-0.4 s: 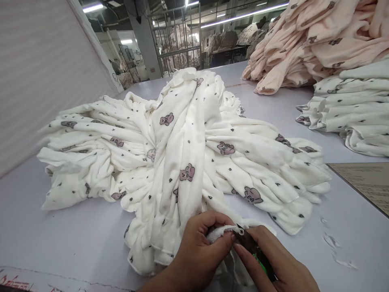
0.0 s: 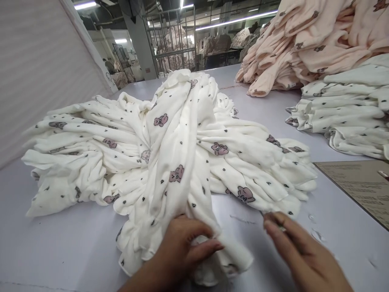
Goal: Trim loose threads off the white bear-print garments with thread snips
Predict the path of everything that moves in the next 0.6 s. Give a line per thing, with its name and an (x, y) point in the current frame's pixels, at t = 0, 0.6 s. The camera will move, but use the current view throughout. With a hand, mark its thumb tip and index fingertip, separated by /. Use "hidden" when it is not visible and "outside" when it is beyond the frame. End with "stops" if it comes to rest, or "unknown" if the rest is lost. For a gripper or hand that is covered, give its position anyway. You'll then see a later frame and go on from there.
white bear-print garment: (175, 177) (188, 181)
left hand: (220, 242)/(216, 245) (193, 264)/(188, 240)
right hand: (268, 214)/(264, 212) (258, 229)/(253, 243)

